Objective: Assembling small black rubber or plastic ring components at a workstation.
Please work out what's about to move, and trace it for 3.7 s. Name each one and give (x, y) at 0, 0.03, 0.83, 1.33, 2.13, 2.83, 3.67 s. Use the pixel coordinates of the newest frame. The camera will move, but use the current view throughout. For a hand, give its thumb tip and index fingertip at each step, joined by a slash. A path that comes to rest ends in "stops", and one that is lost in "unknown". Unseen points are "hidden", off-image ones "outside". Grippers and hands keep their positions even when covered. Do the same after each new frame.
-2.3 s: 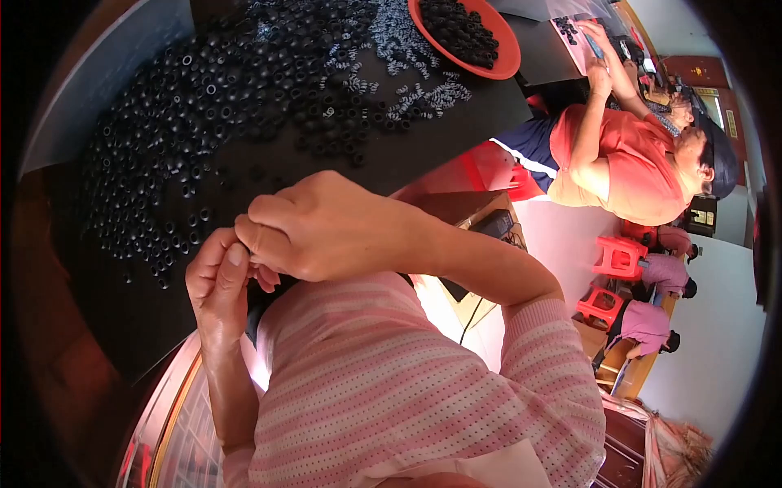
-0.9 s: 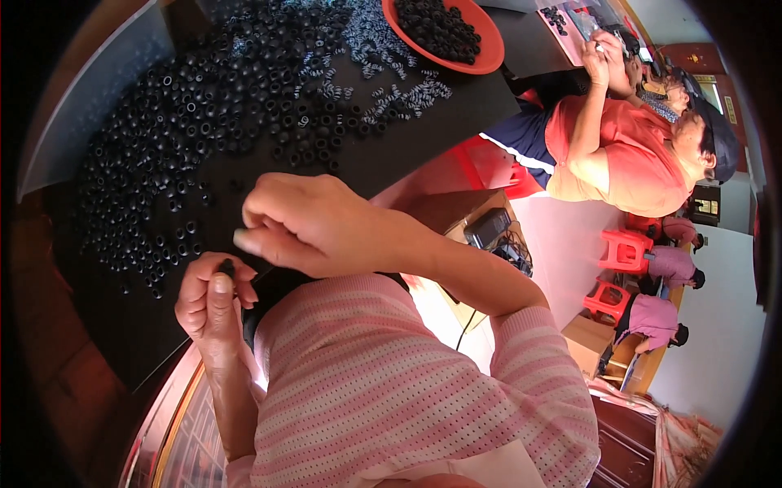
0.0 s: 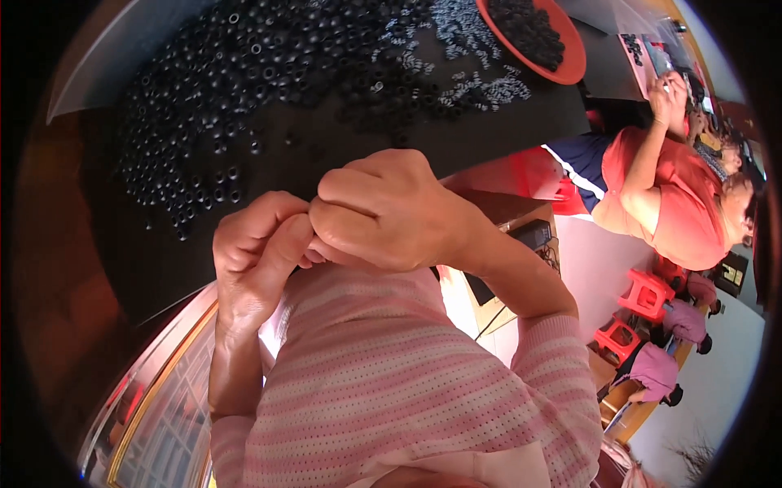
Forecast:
left hand: (304, 214)/(316, 221) (310, 210)/(320, 216) (320, 209)/(317, 216) (329, 223)/(321, 228) (272, 200)/(273, 168) (296, 191)/(300, 169) (304, 196)/(302, 167)
right hand: (325, 240)/(353, 225) (328, 237)/(357, 223) (452, 78)/(456, 60) (384, 75)/(377, 54) (294, 188)/(268, 163) (445, 25)/(447, 17) (476, 37)/(462, 24)

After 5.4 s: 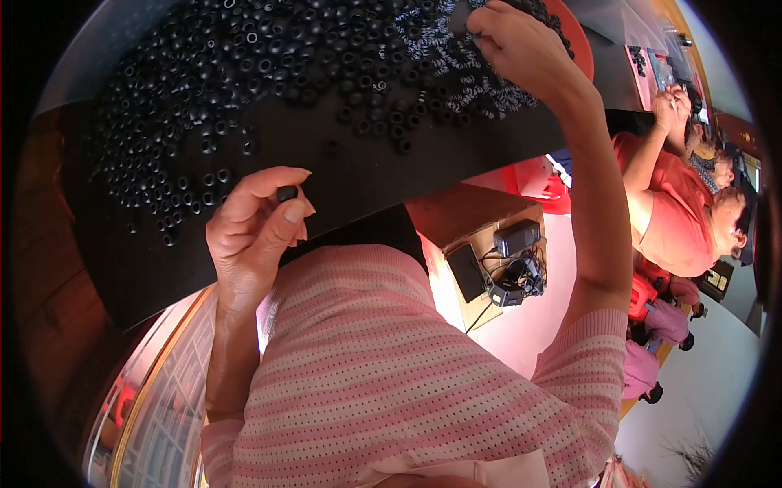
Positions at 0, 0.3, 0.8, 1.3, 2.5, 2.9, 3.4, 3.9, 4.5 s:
black plastic barrel shell: hidden (285, 194) (285, 194) (286, 193) (252, 193) (252, 189) (269, 181) (274, 181) (272, 186)
right hand: (489, 36)/(492, 34) (488, 35)/(489, 33) (488, 24)/(485, 25) (484, 18)/(487, 21) (301, 171)/(298, 168) (295, 174)/(287, 171) (291, 174)/(299, 168) (294, 176)/(292, 170) (284, 202)/(255, 176)

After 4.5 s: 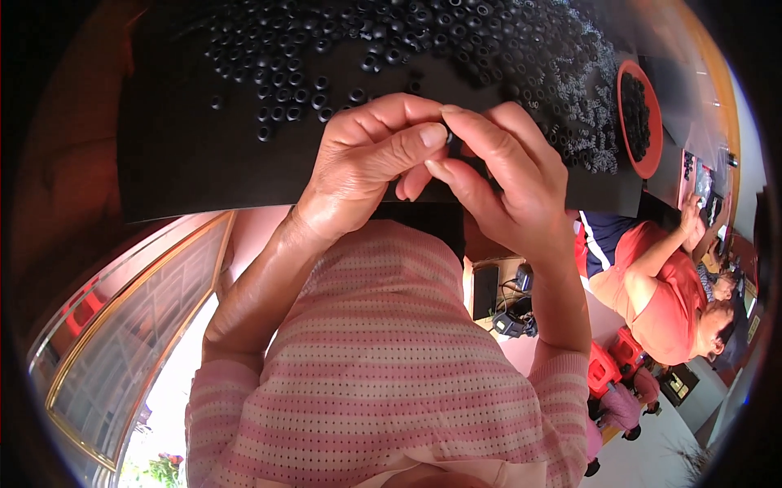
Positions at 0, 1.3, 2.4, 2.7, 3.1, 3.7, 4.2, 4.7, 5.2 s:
black plastic barrel shell: (446, 135) (417, 133) (446, 151) (453, 155) (443, 153) (445, 156) (446, 158) (450, 163) (456, 167)
small black plastic plunger: hidden hidden (464, 162) (464, 160) (455, 160) (455, 168) (450, 172) stops
left hand: (428, 120)/(449, 114) (405, 124)/(423, 134) unknown
right hand: (443, 155)/(452, 117) (458, 118)/(454, 103) (463, 166)/(471, 149) (466, 163)/(471, 146) (450, 171)/(465, 149) (448, 176)/(465, 157) (445, 181)/(467, 163) (459, 190)/(467, 177) (459, 184)/(477, 161)

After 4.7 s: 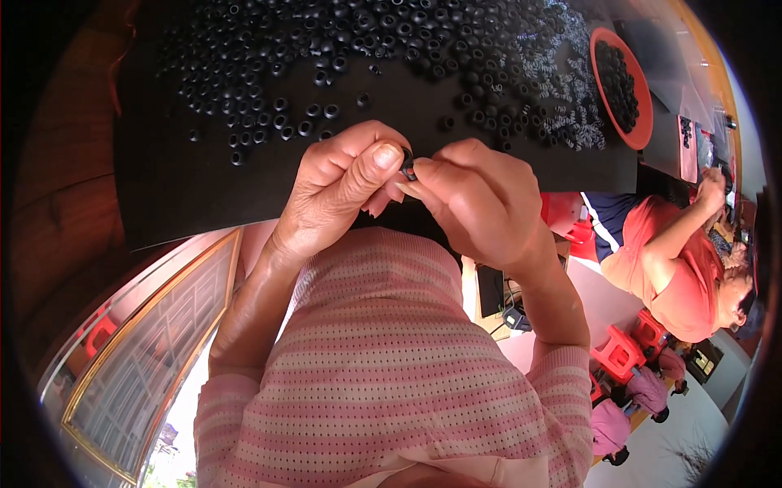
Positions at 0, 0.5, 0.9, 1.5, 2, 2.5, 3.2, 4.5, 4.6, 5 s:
black plastic barrel shell: (406, 159) (414, 162) (417, 173) (405, 191) (406, 169) hidden hidden hidden hidden hidden
black plastic barrel shell: hidden hidden hidden hidden hidden hidden hidden (345, 62) (347, 60) (395, 90)
left hand: (389, 139)/(410, 163) (398, 141)/(410, 166) (405, 154)/(405, 184) (396, 169)/(398, 195) (385, 137)/(391, 184) (403, 199)/(429, 214) outside (367, 208)/(378, 214) (366, 207)/(380, 212) (367, 134)/(384, 125)
right hand: (421, 184)/(425, 170) (419, 178)/(433, 152) (411, 188)/(429, 169) (415, 205)/(419, 181) (397, 187)/(417, 165) (620, 107)/(629, 99) (615, 109)/(618, 100) (372, 67)/(364, 60) (372, 66)/(366, 60) (406, 102)/(401, 76)

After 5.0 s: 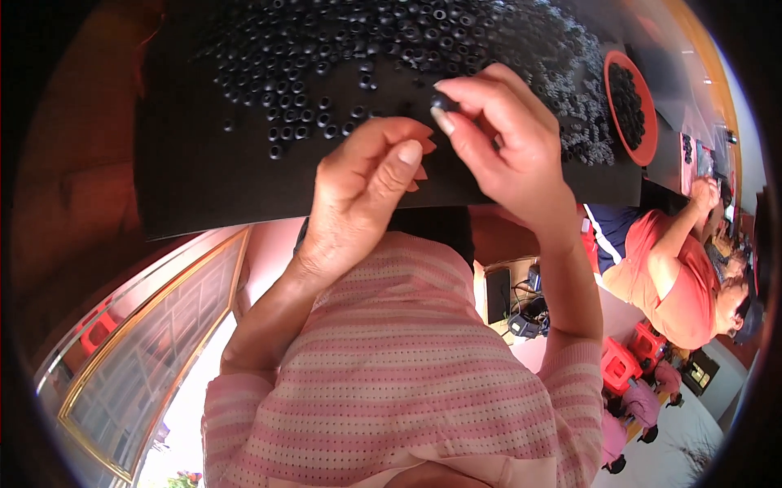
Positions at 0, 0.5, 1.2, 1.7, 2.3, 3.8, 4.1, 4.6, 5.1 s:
black plastic barrel shell: (441, 102) (429, 139) (449, 152) (444, 164) (443, 168) (444, 168) (440, 161) (419, 129) (419, 140)
small metal coil spring: hidden hidden hidden hidden hidden hidden hidden (439, 132) (421, 129)
left hand: (413, 141)/(425, 134) (408, 137)/(440, 129) (435, 150)/(461, 138) (443, 160)/(456, 168) (441, 155)/(451, 180) (440, 163)/(454, 174) (426, 154)/(452, 159) (386, 114)/(432, 141) (395, 121)/(429, 148)
right hand: (449, 115)/(449, 90) (474, 161)/(471, 119) (457, 175)/(459, 143) (597, 74)/(593, 63) (596, 70)/(592, 70) (604, 66)/(602, 61) (532, 114)/(524, 103) (453, 140)/(448, 137) (437, 136)/(434, 129)

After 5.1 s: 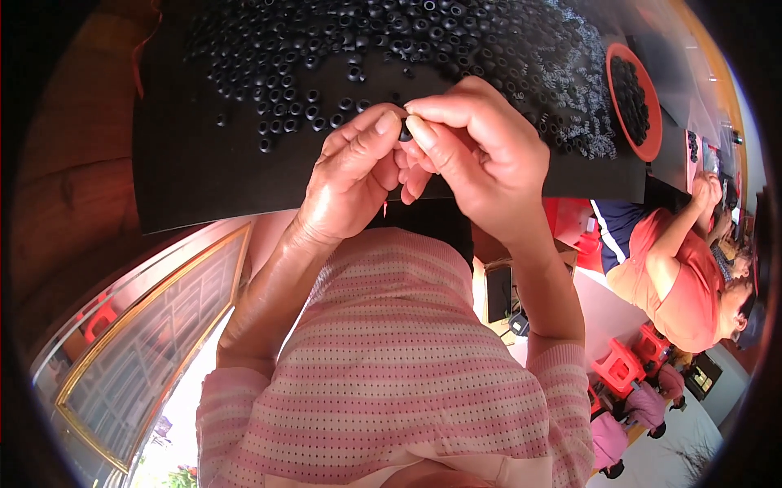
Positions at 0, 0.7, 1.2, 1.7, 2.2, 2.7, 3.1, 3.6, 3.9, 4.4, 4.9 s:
black plastic barrel shell: (404, 129) (406, 124) (430, 148) (411, 158) (403, 156) (410, 150) (437, 151) (434, 154) (441, 157) stops
small metal coil spring: (406, 117) hidden hidden hidden (407, 158) (414, 151) (441, 151) (437, 154) hidden hidden hidden
small black plastic plunger: (408, 72) (408, 72) (408, 72) (424, 84) (444, 101) (467, 122) (481, 137) (460, 155) (453, 159) stops
left hand: (379, 110)/(416, 137) (379, 108)/(421, 123) (414, 146)/(443, 147) (400, 153)/(413, 168) (392, 149)/(409, 165) (397, 141)/(419, 156) (426, 137)/(444, 156) (424, 138)/(444, 156) (428, 137)/(447, 159) (435, 135)/(446, 168) (433, 125)/(445, 175)
right hand: (423, 124)/(418, 117) (414, 162)/(411, 117) (437, 157)/(426, 135) (425, 82)/(407, 60) (432, 80)/(415, 66) (465, 134)/(455, 116) (476, 146)/(483, 130) (473, 163)/(469, 151) (466, 165)/(465, 156) (472, 162)/(472, 156) (465, 162)/(459, 157)

